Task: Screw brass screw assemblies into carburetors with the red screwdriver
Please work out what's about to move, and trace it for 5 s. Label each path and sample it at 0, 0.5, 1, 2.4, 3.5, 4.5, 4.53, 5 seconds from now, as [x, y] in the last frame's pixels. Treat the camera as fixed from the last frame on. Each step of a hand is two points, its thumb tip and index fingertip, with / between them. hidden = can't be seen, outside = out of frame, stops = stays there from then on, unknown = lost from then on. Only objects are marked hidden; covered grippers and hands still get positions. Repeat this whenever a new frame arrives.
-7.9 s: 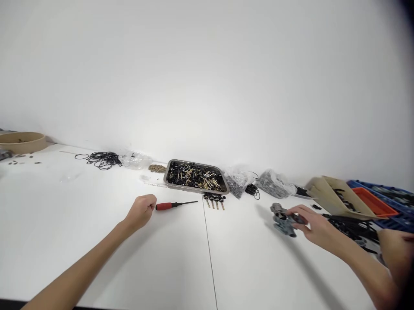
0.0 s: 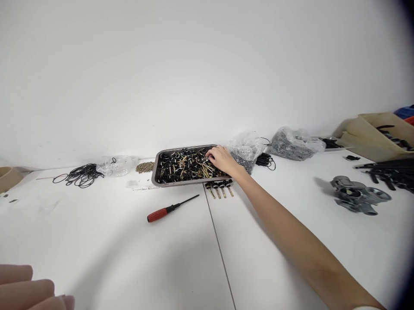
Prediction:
red-handled screwdriver: [167, 210] [179, 205] [143, 212] [113, 215] stops
brass screw assembly with black knob: hidden [212, 148] [208, 148] [192, 179] [196, 181] [205, 190] stops
right hand: [210, 156]/[206, 158] [213, 147]/[209, 148] [210, 148]/[207, 150] [195, 169]/[192, 173] [203, 176]/[201, 174] [234, 154]/[224, 151] [233, 154]/[223, 151] [217, 154]/[212, 153]

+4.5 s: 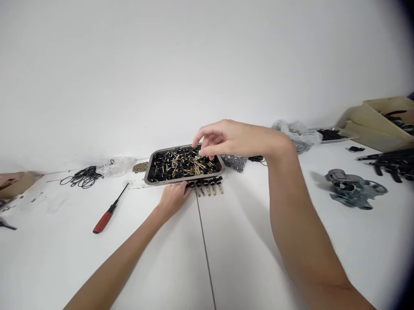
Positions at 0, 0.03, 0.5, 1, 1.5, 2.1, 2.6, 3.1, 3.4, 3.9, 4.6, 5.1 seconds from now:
brass screw assembly with black knob: [193, 188] [193, 188] [185, 188] [185, 188] [193, 189] stops
left hand: [190, 188]/[186, 187] [190, 188]/[186, 187] [142, 154]/[150, 153] [159, 184]/[168, 186] [189, 197]/[199, 195] [189, 194]/[196, 196] [183, 189]/[190, 189] [164, 207]/[168, 209] [161, 208]/[167, 210] stops
right hand: [202, 153]/[196, 150] [202, 153]/[196, 150] [200, 153]/[196, 152] [195, 160]/[191, 159] [206, 150]/[201, 150] [206, 150]/[201, 150] [207, 151]/[202, 151] [181, 162]/[174, 158] [172, 167]/[167, 167] [176, 168]/[170, 164] [179, 167]/[174, 165] [174, 160]/[173, 156]

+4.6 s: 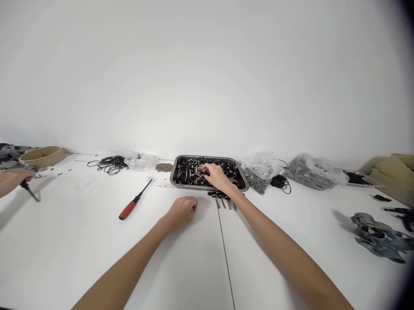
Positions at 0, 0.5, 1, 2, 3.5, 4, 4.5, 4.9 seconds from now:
brass screw assembly with black knob: hidden [206, 167] [204, 164] [198, 202] [204, 196] stops
left hand: [186, 209]/[191, 212] [186, 210]/[190, 212] [187, 207]/[193, 210] [194, 198]/[196, 195] [205, 206]/[206, 202] [200, 203]/[205, 202] stops
right hand: [206, 175]/[201, 171] [206, 167]/[205, 163] [202, 163]/[204, 159] [208, 172]/[205, 172] [209, 165]/[207, 167] [206, 175]/[199, 175] [207, 174]/[198, 171] [210, 176]/[194, 172]

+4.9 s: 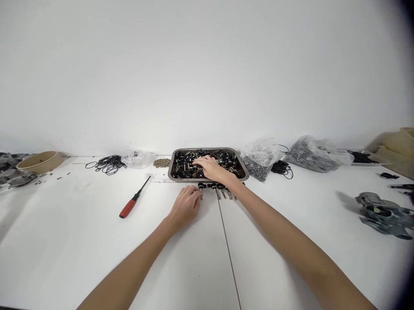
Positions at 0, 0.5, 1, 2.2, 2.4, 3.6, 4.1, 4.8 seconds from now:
brass screw assembly with black knob: hidden hidden hidden [197, 156] [187, 167] [190, 194] [191, 195] [192, 190]
left hand: [196, 197]/[202, 197] [196, 197]/[202, 198] [196, 197]/[202, 198] [194, 191]/[197, 190] [187, 177]/[190, 184] [191, 193]/[195, 190] [189, 203]/[184, 207] [191, 196]/[188, 197]
right hand: [208, 168]/[192, 165] [205, 168]/[195, 165] [202, 167]/[194, 161] [200, 156]/[196, 156] [192, 164]/[187, 164] [204, 163]/[201, 164] [214, 165]/[214, 169] [221, 193]/[219, 195]

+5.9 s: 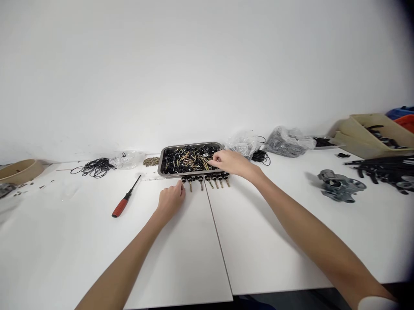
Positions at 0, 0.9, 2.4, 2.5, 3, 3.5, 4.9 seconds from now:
brass screw assembly with black knob: hidden hidden hidden [199, 151] [165, 170] [162, 174] [177, 189]
left hand: [183, 189]/[180, 190] [181, 189]/[180, 190] [181, 188]/[179, 189] [178, 187]/[178, 187] [165, 167]/[161, 169] [162, 169]/[163, 173] [173, 186]/[173, 184]
right hand: [210, 162]/[218, 167] [202, 157]/[200, 157] [199, 153]/[198, 155] [198, 151]/[197, 153] [171, 171]/[169, 172] [167, 174]/[167, 177] [193, 156]/[192, 161]

